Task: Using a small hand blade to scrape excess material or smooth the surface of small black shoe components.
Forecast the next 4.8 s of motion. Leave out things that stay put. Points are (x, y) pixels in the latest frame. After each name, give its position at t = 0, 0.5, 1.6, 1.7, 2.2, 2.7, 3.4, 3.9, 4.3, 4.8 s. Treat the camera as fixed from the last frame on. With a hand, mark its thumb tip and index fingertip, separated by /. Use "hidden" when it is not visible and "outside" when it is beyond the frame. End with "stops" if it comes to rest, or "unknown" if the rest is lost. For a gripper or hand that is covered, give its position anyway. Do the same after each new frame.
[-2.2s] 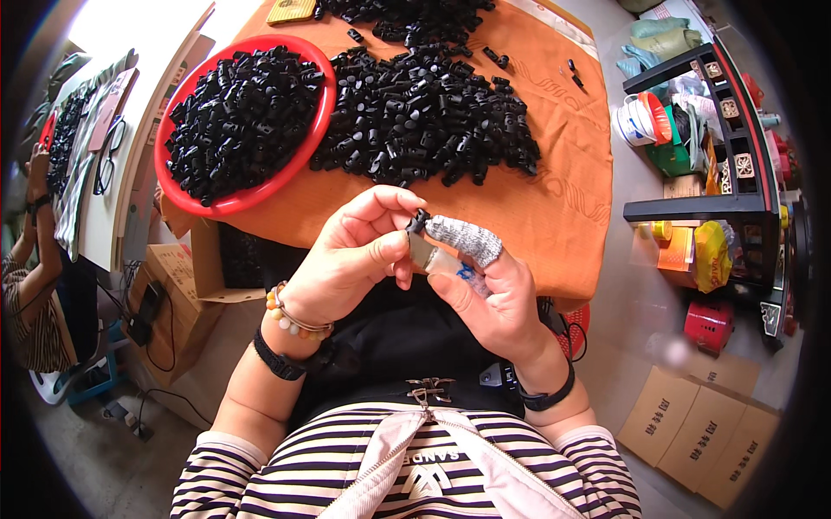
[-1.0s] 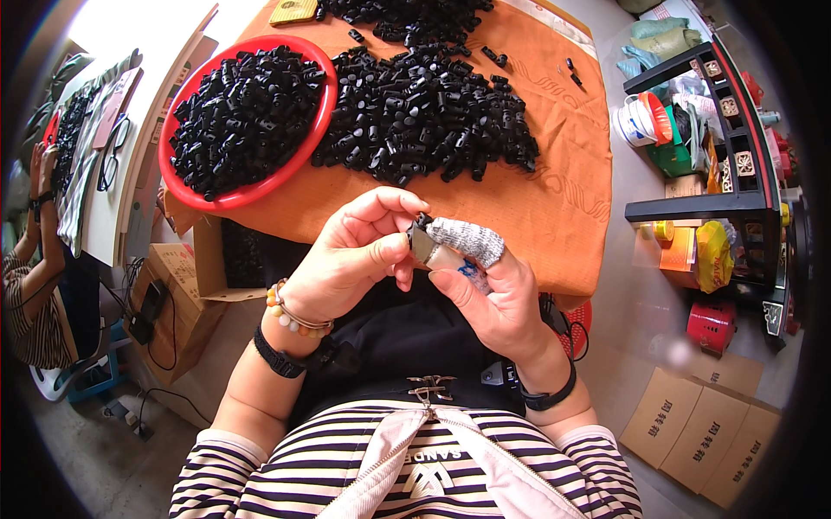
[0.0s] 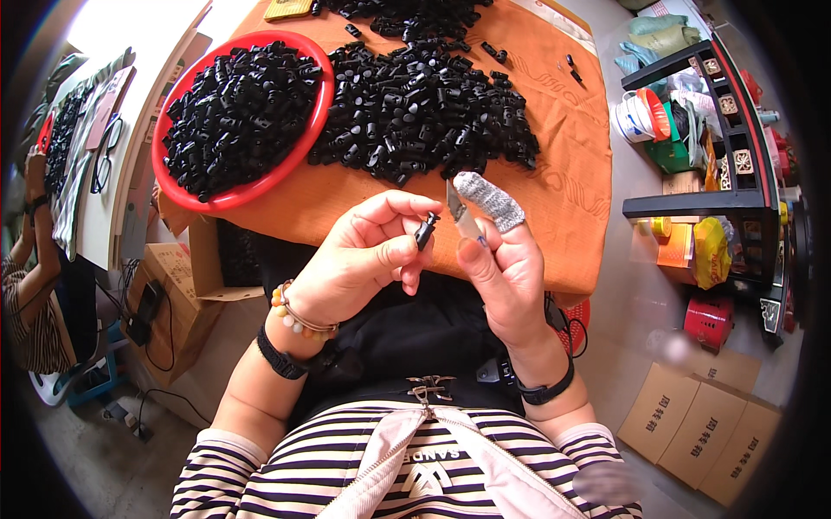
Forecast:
small hand blade with taped handle: (467, 223) (468, 227) (446, 254) (444, 255) (442, 256) (442, 254) (455, 206) (531, 190) (502, 169) (492, 189)
small black shoe component: (426, 231) (429, 230) (423, 221) (422, 220) (421, 219) (419, 220) (428, 246) (269, 120) hidden hidden
right hand: (464, 249)/(467, 185) (470, 246)/(469, 190) (440, 274)/(440, 228) (441, 274)/(439, 226) (439, 274)/(438, 222) (438, 275)/(434, 226) (441, 234)/(453, 169) (509, 193)/(515, 168) (480, 178)/(508, 141) (462, 202)/(498, 147)

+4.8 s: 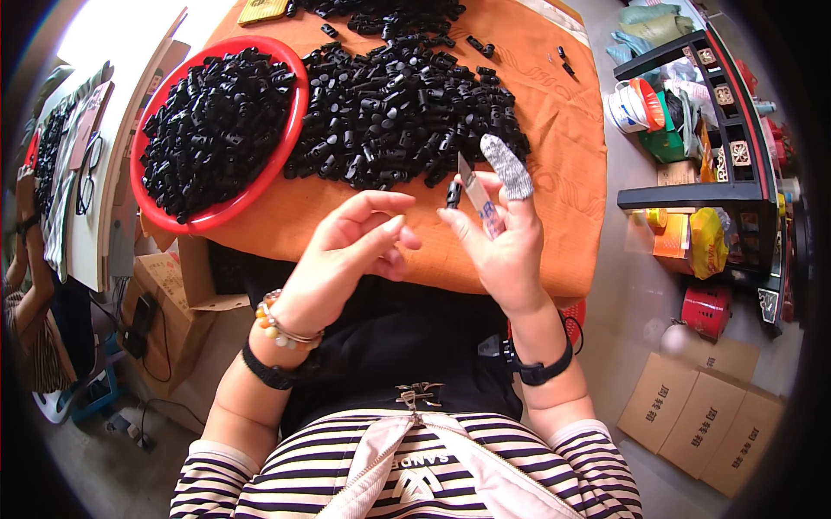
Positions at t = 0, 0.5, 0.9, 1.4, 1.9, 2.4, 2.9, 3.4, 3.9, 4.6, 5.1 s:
small hand blade with taped handle: (479, 197) (455, 239) (422, 261) (419, 264) (415, 266) (424, 262) (416, 270) (417, 270) (420, 267) (442, 206) (430, 237)
small black shoe component: (453, 195) (397, 229) (390, 229) (393, 231) (391, 233) (388, 243) (392, 236) (392, 236) (389, 239) (404, 253) (387, 237)
left hand: (392, 222)/(407, 202) (381, 211)/(403, 206) (367, 206)/(395, 206) (373, 209)/(395, 216) (376, 211)/(394, 214) (376, 215)/(395, 217) (373, 214)/(392, 216) (376, 212)/(392, 215) (375, 218)/(387, 223) (392, 228)/(408, 237) (374, 217)/(388, 221)
right hand: (448, 212)/(486, 152) (433, 264)/(457, 189) (421, 274)/(419, 225) (419, 280)/(419, 226) (419, 278)/(416, 227) (421, 278)/(419, 230) (419, 285)/(418, 231) (421, 285)/(419, 235) (421, 281)/(419, 234) (423, 232)/(440, 174) (428, 251)/(434, 196)

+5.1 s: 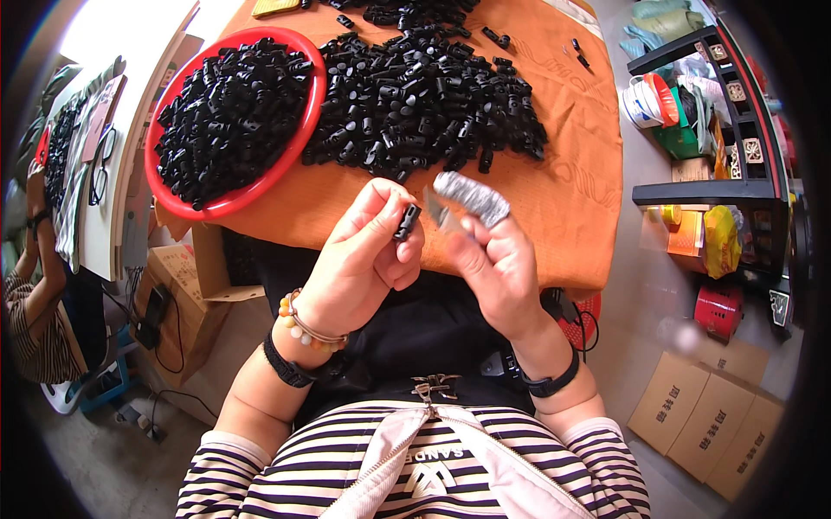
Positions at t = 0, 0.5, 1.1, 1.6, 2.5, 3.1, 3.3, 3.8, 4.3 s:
small hand blade with taped handle: (449, 223) (430, 251) (441, 240) (460, 185) (519, 167) (507, 175) (490, 194) (459, 225) (431, 245)
small black shoe component: (406, 222) (405, 218) (402, 224) (410, 232) (204, 113) hidden hidden hidden hidden
small black shoe component: (486, 160) (486, 160) (486, 160) (486, 160) (486, 160) (492, 170) (471, 193) (408, 210) (405, 210)
left hand: (393, 202)/(407, 206) (387, 201)/(398, 200) (388, 200)/(404, 205) (395, 209)/(413, 215) (186, 116)/(211, 93) (294, 133)/(324, 124) (413, 190)/(426, 183) (397, 186)/(423, 192) (394, 190)/(409, 194)
right hand: (447, 236)/(453, 182) (428, 266)/(430, 212) (439, 256)/(436, 207) (444, 202)/(462, 155) (498, 170)/(522, 141) (493, 186)/(523, 143) (474, 209)/(511, 146) (450, 248)/(467, 176) (426, 261)/(432, 204)

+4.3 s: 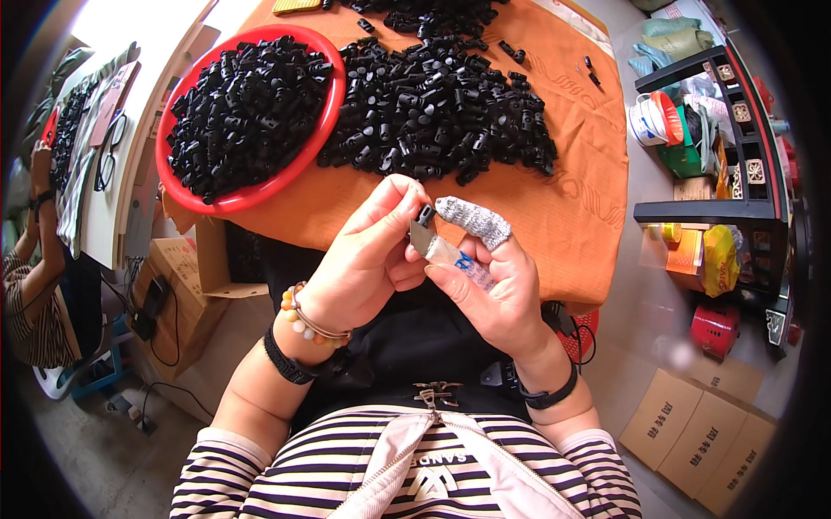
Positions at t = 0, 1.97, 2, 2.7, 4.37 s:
small hand blade with taped handle: (443, 253) (437, 270) (437, 268) (438, 267) (449, 265)
small black shoe component: (423, 218) (416, 238) (416, 235) (417, 230) (413, 253)
left hand: (410, 197)/(425, 202) (409, 208)/(417, 223) (408, 207)/(416, 222) (408, 204)/(420, 216) (404, 215)/(417, 226)
right hand: (438, 269)/(446, 213) (437, 277)/(435, 227) (437, 276)/(435, 226) (434, 279)/(438, 230) (447, 275)/(449, 220)

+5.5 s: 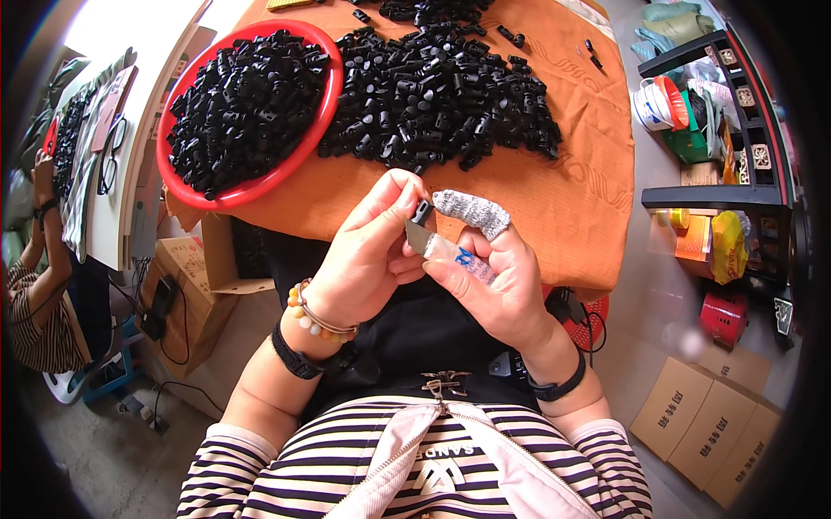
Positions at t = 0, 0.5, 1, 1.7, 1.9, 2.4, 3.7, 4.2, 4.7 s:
small hand blade with taped handle: (443, 250) (446, 249) (453, 239) (484, 202) (462, 229) (445, 248) (455, 229) (447, 251) (442, 251)
small black shoe component: (421, 214) (421, 215) (414, 229) (439, 238) (424, 221) (421, 214) (418, 204) (400, 200) (409, 213)
left hand: (409, 191)/(425, 195) (409, 191)/(426, 198) (411, 197)/(424, 201) (433, 208)/(448, 215) (416, 197)/(431, 203) (409, 193)/(423, 200) (392, 185)/(424, 187) (378, 172)/(412, 186) (391, 179)/(421, 190)
right hand: (436, 260)/(441, 206) (442, 260)/(444, 206) (446, 254)/(449, 208) (473, 219)/(486, 169) (461, 242)/(461, 190) (439, 259)/(443, 210) (455, 243)/(454, 195) (441, 269)/(436, 222) (435, 269)/(444, 209)

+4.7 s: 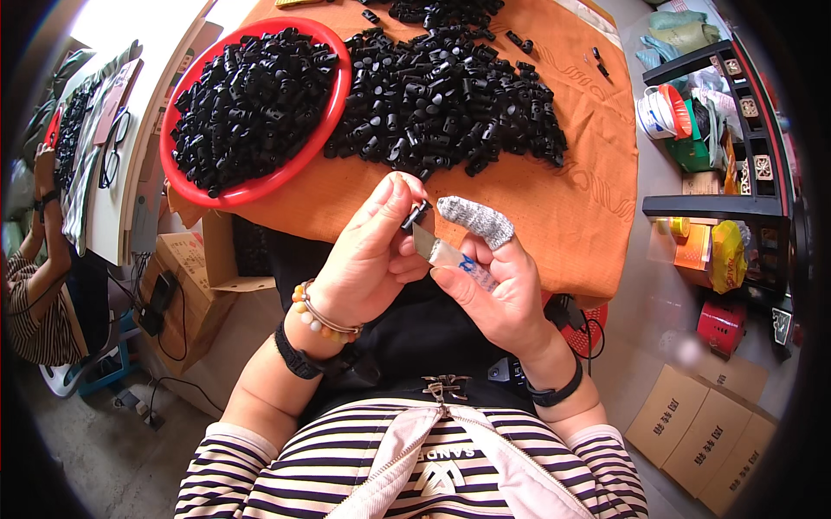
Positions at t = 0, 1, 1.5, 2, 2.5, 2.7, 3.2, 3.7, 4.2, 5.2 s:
small hand blade with taped handle: (447, 256) (444, 254) (443, 251) (448, 241) (473, 225) (471, 215) (448, 252) (445, 251) stops
small black shoe component: (415, 217) (421, 219) (419, 216) (412, 224) (427, 223) (447, 225) (422, 213) (422, 213) (419, 211) (416, 209)
left hand: (398, 182)/(427, 194) (405, 187)/(428, 198) (406, 187)/(424, 199) (406, 187)/(420, 203) (417, 191)/(435, 204) (430, 201)/(445, 214) (407, 190)/(421, 197) (407, 189)/(417, 194) stops
right hand: (440, 274)/(449, 214) (439, 267)/(446, 214) (443, 263)/(447, 211) (443, 256)/(445, 215) (454, 251)/(480, 174) (449, 235)/(480, 166) (441, 267)/(445, 217) (439, 264)/(441, 221) (440, 264)/(439, 220) (436, 266)/(434, 219)

